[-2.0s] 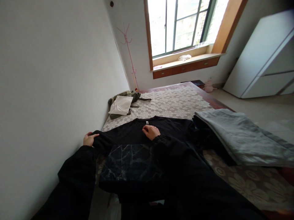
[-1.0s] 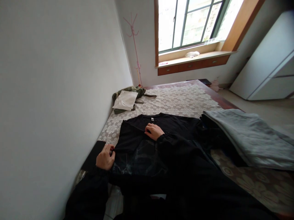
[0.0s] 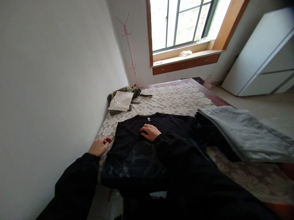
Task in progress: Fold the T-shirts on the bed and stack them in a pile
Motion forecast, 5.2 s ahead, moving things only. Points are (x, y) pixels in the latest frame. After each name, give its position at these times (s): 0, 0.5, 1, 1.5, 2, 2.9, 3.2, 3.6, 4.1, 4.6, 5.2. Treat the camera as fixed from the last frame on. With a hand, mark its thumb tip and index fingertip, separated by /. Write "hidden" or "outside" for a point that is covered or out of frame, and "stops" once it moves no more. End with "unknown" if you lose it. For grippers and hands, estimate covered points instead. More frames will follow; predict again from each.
left hand: (109, 143)/(112, 142) (122, 124)/(121, 123) (123, 125)/(120, 125) (122, 124)/(120, 123) (110, 156)/(110, 152) (107, 157)/(109, 155) (106, 156)/(109, 153) (106, 157)/(108, 155) (104, 155)/(107, 153) (104, 157)/(107, 154) (128, 138)/(129, 131)
right hand: (141, 135)/(140, 133) (137, 137)/(140, 137) (138, 136)/(140, 137) (139, 136)/(141, 136) (129, 159)/(128, 152) (122, 151)/(121, 150) (120, 128)/(122, 127) (117, 123)/(119, 124) (116, 124)/(119, 124) (128, 131)/(126, 131) (135, 141)/(131, 135)

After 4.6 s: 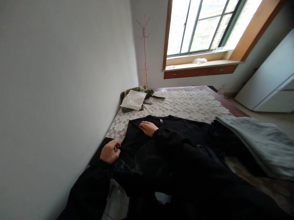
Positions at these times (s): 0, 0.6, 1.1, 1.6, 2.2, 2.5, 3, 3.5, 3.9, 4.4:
black T-shirt with marbled panel: (158, 153) (159, 152) (161, 151) (158, 149) (160, 149) (158, 148) (156, 149) (158, 149) (156, 148) (155, 148)
left hand: (117, 150)/(120, 148) (141, 135)/(141, 129) (142, 137)/(140, 128) (143, 137)/(141, 128) (207, 148)/(213, 142) (195, 124)/(199, 125) (189, 131)/(191, 122) (192, 129)/(194, 128) (204, 126)/(205, 124) (200, 122)/(202, 122)
right hand: (141, 128)/(139, 128) (148, 139)/(144, 132) (148, 139)/(145, 131) (184, 155)/(181, 150) (236, 149)/(226, 143) (208, 159)/(202, 150) (217, 158)/(210, 151) (212, 163)/(206, 160) (210, 163)/(203, 156) (203, 168)/(199, 156)

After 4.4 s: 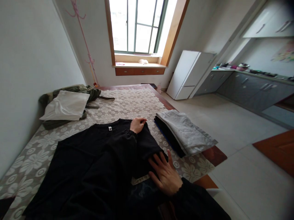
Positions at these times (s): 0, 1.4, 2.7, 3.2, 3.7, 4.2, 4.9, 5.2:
black T-shirt with marbled panel: (106, 166) (106, 168) (114, 166) stops
smartphone: (5, 207) (5, 207) outside outside outside outside outside outside
left hand: (145, 122)/(147, 121) (146, 120)/(146, 120) outside outside outside outside outside outside
right hand: (151, 172)/(147, 160) (166, 154)/(162, 155) (162, 158)/(158, 150) stops

